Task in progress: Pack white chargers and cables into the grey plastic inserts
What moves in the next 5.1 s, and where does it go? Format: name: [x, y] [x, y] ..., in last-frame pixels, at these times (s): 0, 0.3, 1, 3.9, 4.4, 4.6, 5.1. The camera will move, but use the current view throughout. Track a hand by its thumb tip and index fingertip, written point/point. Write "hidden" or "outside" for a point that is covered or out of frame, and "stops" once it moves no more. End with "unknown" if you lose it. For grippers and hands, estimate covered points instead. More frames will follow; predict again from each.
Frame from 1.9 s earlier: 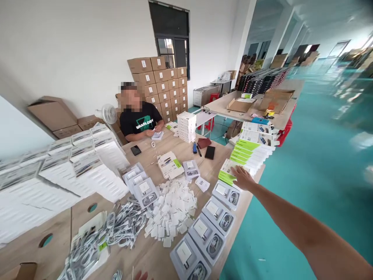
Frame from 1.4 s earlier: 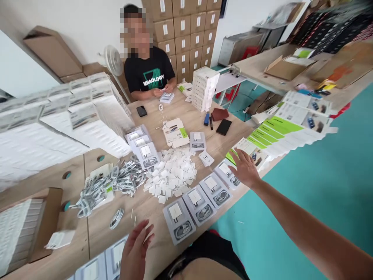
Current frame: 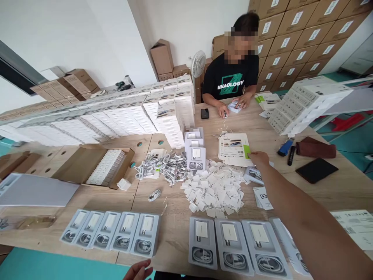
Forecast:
white and green charger box: hidden [227, 154] [128, 223] [125, 212] [134, 203] [134, 191] [128, 219]

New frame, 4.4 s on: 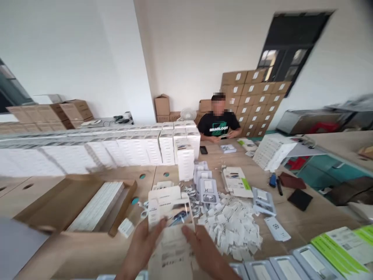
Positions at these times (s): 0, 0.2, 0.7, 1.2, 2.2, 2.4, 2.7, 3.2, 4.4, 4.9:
white and green charger box: [170, 237] [167, 223] [172, 255] [162, 274] outside [141, 263] [158, 273] outside [178, 273] [165, 264]
small white hang tab: hidden hidden hidden hidden hidden [243, 225] [218, 232] [190, 238] [187, 226] [170, 213]
left hand: [166, 218]/[165, 209] [158, 215]/[146, 200] [158, 223]/[159, 211] [160, 229]/[165, 222] [144, 237]/[143, 228] [134, 236]/[134, 232] [170, 225]/[167, 239] [188, 238]/[185, 263] [184, 232]/[182, 248] [170, 213]/[172, 227]
right hand: [184, 228]/[180, 232] [186, 229]/[182, 223] [188, 224]/[185, 203] [186, 215]/[184, 208] [232, 227]/[233, 223] [237, 224]/[242, 228] [216, 227]/[218, 228] [194, 241]/[192, 235] [194, 229]/[194, 229] [200, 236]/[198, 238]

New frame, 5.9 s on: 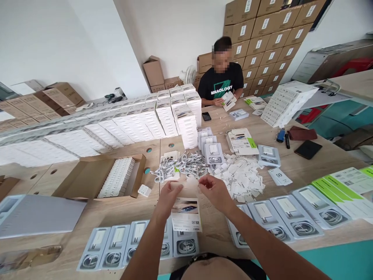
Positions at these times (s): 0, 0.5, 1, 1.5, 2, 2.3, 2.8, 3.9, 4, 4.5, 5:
white and green charger box: [186, 208] [186, 210] [185, 206] [185, 200] [186, 200] [186, 202] [188, 204] [183, 212] [184, 219] [173, 232] [173, 235]
left hand: [182, 183]/[183, 184] [180, 184]/[182, 184] [180, 186]/[182, 184] [184, 191]/[183, 182] [185, 191]/[186, 184] [185, 191]/[185, 185] [185, 190]/[184, 184] [173, 192]/[167, 179] [172, 194]/[169, 182] [171, 194]/[173, 190] [173, 202]/[176, 194]
right hand: [200, 185]/[199, 185] [195, 194]/[191, 191] [195, 194]/[192, 194] [196, 189]/[191, 178] [195, 189]/[192, 184] [194, 190]/[191, 183] [195, 187]/[192, 180] [196, 191]/[194, 183] [197, 192]/[193, 185] [194, 188]/[190, 188] [191, 193]/[188, 188]

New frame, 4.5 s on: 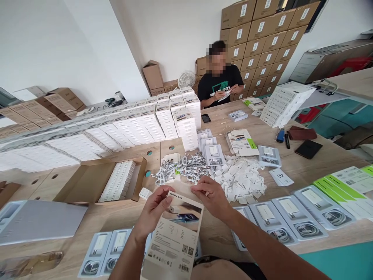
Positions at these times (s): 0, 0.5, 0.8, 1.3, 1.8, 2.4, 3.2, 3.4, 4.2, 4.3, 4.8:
white and green charger box: [174, 236] [174, 239] [175, 239] [177, 240] [174, 241] [174, 233] [181, 234] [180, 237] [150, 238] [154, 240] [167, 235]
left hand: [171, 197]/[173, 193] [173, 205]/[176, 197] [176, 205]/[177, 187] [177, 205]/[179, 199] [177, 205]/[182, 195] [169, 194]/[171, 191] [173, 214]/[181, 209] [174, 220]/[183, 214] [137, 240]/[136, 232] [140, 248]/[139, 240] [155, 250]/[151, 234]
right hand: [194, 190]/[190, 190] [191, 196]/[189, 191] [189, 200]/[193, 202] [194, 204]/[195, 203] [190, 208]/[190, 206] [198, 201]/[189, 196] [192, 208]/[190, 209] [191, 214]/[195, 214] [215, 209]/[216, 211] [209, 217]/[209, 220] [214, 212]/[212, 213]

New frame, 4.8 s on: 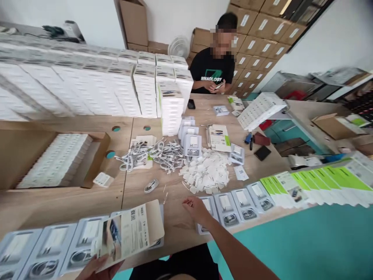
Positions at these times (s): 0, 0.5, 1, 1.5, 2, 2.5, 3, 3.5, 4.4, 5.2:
white and green charger box: [129, 233] [162, 215] [172, 208] [176, 202] [185, 200] [175, 205] [152, 226] [158, 232] [179, 230] outside
grey insert with charger and cable: [207, 214] [207, 214] [207, 214] [207, 214] [207, 214] [207, 214] [208, 213] [185, 193] hidden hidden
small white leaflet: [240, 173] [245, 168] [249, 171] [239, 174] [244, 173] hidden hidden hidden hidden hidden
left hand: [111, 255]/[106, 233] [154, 232]/[146, 216] [165, 225]/[160, 209] [163, 217]/[160, 204] [179, 218]/[172, 203] [173, 223]/[162, 209] [142, 254]/[135, 231] [149, 259]/[144, 234] [157, 213]/[147, 194] [150, 230]/[157, 214]
right hand: [184, 204]/[182, 204] [242, 172]/[241, 169] [248, 171]/[244, 172] [237, 174]/[232, 169] [236, 178]/[229, 169] [239, 193]/[231, 180] [218, 216]/[206, 194] [192, 201]/[196, 176] [192, 206]/[186, 180] [184, 213]/[178, 210]

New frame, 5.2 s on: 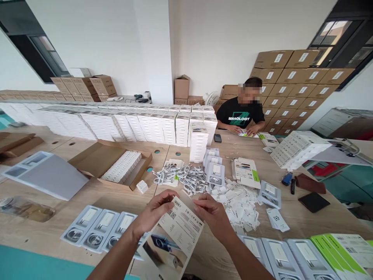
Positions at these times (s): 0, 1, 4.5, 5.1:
white and green charger box: [173, 240] [174, 234] outside outside
white and green charger box: [247, 173] [247, 173] [239, 167] [175, 232]
left hand: [175, 203]/[179, 198] [175, 203]/[179, 196] [188, 204]/[195, 209] [177, 218]/[184, 212]
right hand: [197, 206]/[193, 205] [197, 211]/[191, 209] [255, 190]/[246, 182] [205, 207]/[204, 196]

